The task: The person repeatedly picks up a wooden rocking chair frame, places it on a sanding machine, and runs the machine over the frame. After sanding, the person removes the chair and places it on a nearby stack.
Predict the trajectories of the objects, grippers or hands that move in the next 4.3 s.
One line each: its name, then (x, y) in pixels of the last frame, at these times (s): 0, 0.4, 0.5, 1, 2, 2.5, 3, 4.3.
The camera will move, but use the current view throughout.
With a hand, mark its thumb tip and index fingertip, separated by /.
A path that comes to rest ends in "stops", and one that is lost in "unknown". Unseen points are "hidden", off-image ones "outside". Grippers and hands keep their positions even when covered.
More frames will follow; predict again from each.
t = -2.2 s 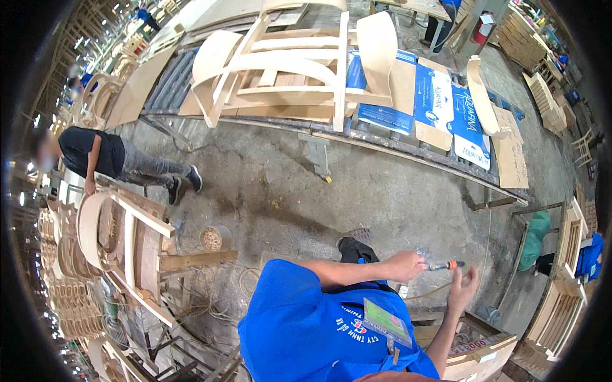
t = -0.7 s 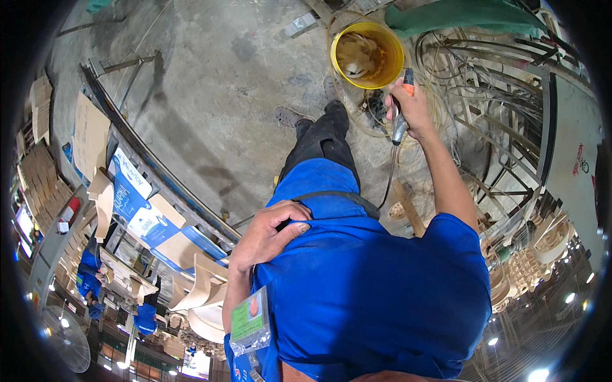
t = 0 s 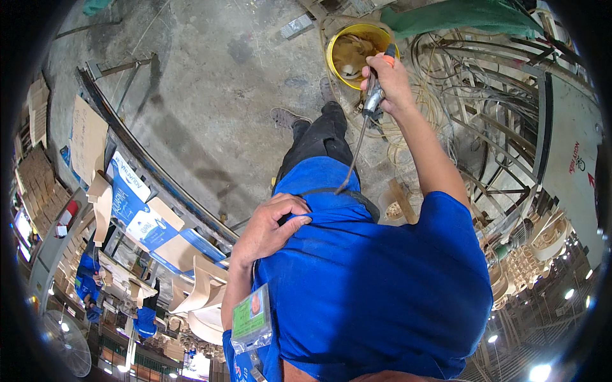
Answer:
pneumatic tool with orange collar: (379, 84) (392, 92) (400, 106) (413, 147) (395, 91) (438, 131) (508, 66) (495, 44)
left hand: (304, 224)/(302, 219) (306, 221)/(306, 212) (299, 220)/(300, 209) (294, 214)/(292, 199) (312, 179)/(313, 165) (305, 147)/(304, 140) (360, 104)/(358, 97) (340, 84)/(338, 81)
right hand: (367, 59)/(373, 62) (384, 74)/(387, 75) (389, 89)/(391, 90) (407, 135)/(408, 134) (399, 58)/(400, 62) (449, 105)/(441, 114) (517, 70)/(518, 59) (493, 40)/(497, 38)

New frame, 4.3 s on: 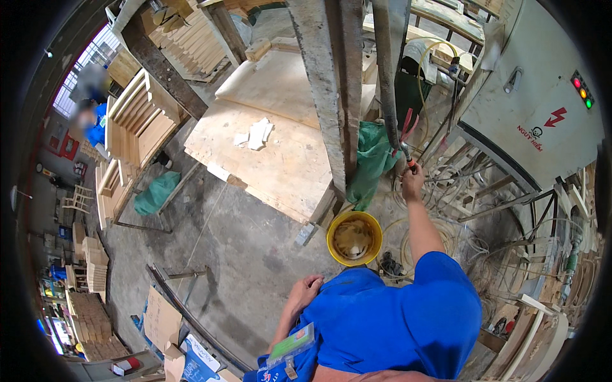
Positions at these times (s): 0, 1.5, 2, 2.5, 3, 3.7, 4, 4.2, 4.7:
H-shaped wooden chair frame: (109, 179) (109, 179) (109, 179) (104, 175) (104, 176) (100, 193) (129, 192) (157, 193) (218, 156)
left hand: (320, 280)/(322, 277) (185, 262)/(191, 262) (157, 236)/(162, 239) (111, 224)/(111, 224) (106, 220)/(109, 225) (105, 233)/(108, 235) (113, 227)/(114, 226) (132, 214)/(131, 210) (187, 167)/(188, 169)
right hand: (406, 163)/(410, 157) (225, 224)/(225, 224) (154, 187)/(158, 188) (127, 179)/(134, 176) (129, 181)/(132, 180) (134, 192)/(133, 183) (167, 211)/(174, 206) (198, 244)/(209, 245) (251, 239)/(263, 245)

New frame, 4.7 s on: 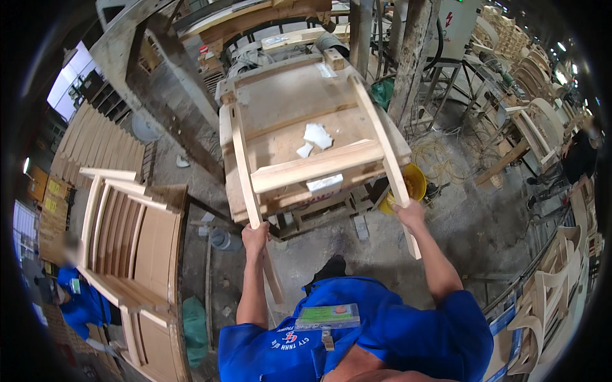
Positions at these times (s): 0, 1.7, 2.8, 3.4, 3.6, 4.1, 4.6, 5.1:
curved wooden backrest panel: hidden outside (530, 234) (420, 153) (372, 131) (291, 85) (296, 102) (238, 114)
left hand: (267, 224)/(265, 227) (445, 291)/(448, 287) (526, 222)/(526, 215) (376, 199)/(368, 203) (300, 171)/(282, 163) (232, 121)/(224, 115) (238, 123)/(228, 118) (240, 121)/(230, 117)
right hand: (394, 209)/(401, 207) outside (478, 318)/(493, 309) (482, 210)/(484, 203) (453, 167)/(456, 158) (357, 68)/(360, 57) (358, 76)/(364, 68) (356, 77)/(358, 69)

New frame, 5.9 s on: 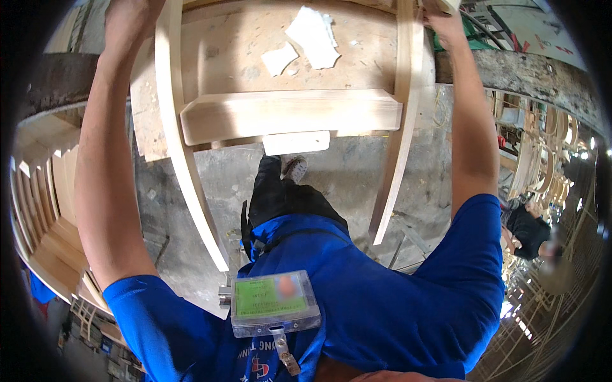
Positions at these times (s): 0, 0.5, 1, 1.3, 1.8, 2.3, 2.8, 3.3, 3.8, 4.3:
H-shaped wooden chair frame: (292, 115) (292, 115) (292, 115) (292, 115) (303, 56) outside outside stops
curved wooden backrest panel: (445, 5) outside outside outside hidden hidden hidden hidden hidden hidden
left hand: outside outside outside (157, 82)/(140, 75) (193, 207)/(213, 203) (181, 139)/(197, 144) (167, 88)/(184, 99) (168, 90)/(185, 102) stops
right hand: outside (437, 8)/outside outside (422, 101)/(426, 86) (396, 168)/(388, 172) (411, 113)/(399, 113) (404, 89)/(405, 85) (405, 89)/(404, 87) (408, 87)/(410, 87) (408, 89)/(405, 87)

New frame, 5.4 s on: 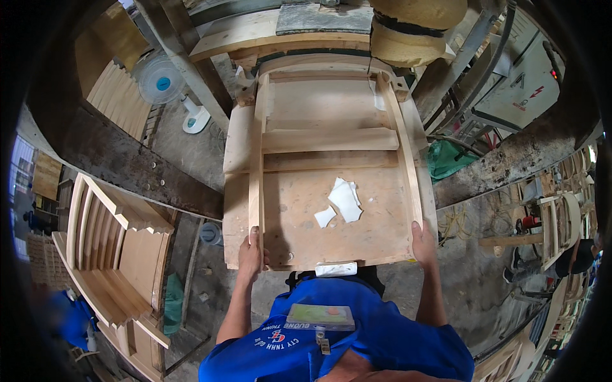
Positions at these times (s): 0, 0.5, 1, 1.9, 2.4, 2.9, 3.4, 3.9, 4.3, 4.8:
H-shaped wooden chair frame: (330, 140) (329, 142) (333, 143) (338, 142) (335, 141) (334, 141) (334, 140) (335, 154) (335, 165) (330, 194)
curved wooden backrest panel: (320, 65) (319, 61) (338, 57) (344, 63) (340, 59) (342, 61) (337, 58) (341, 60) (344, 62) (339, 82)
left hand: (254, 228)/(262, 238) (254, 229)/(261, 238) (252, 229)/(261, 238) (238, 227)/(263, 240) (245, 233)/(260, 245) (244, 233)/(258, 241) (246, 230)/(262, 239) (236, 244)/(254, 253) (232, 261)/(250, 270) (253, 293)/(259, 298)
right hand: (415, 223)/(416, 219) (412, 224)/(412, 223) (410, 225)/(410, 223) (415, 226)/(402, 232) (415, 227)/(404, 234) (415, 226)/(403, 235) (416, 224)/(402, 229) (416, 243)/(402, 247) (419, 260)/(404, 262) (406, 289)/(399, 288)

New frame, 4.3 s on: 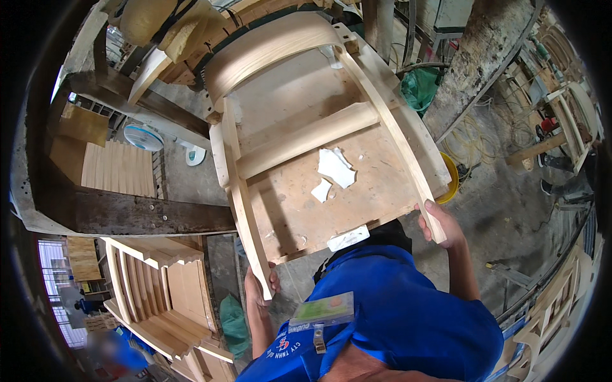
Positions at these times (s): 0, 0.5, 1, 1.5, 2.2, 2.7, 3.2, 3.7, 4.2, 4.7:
H-shaped wooden chair frame: (308, 139) (321, 167) (321, 177) (334, 187) (367, 242) (473, 304) (571, 297) hidden hidden hidden
curved wooden backrest panel: (270, 46) (283, 64) (268, 79) (274, 85) (306, 119) (571, 213) hidden hidden (587, 258) (580, 272)
left hand: (253, 262)/(272, 265) (285, 285)/(293, 288) (253, 189)/(253, 196) (261, 190)/(257, 199) (257, 258)/(256, 254) (433, 258)/(422, 245) (565, 247)/(558, 245) (580, 234)/(582, 213) (589, 252)/(588, 247) unknown
right hand: (429, 202)/(417, 208) (429, 237)/(424, 238) (411, 206)/(414, 199) (417, 196)/(418, 193) (434, 263)/(439, 256) (463, 344)/(465, 342) unknown

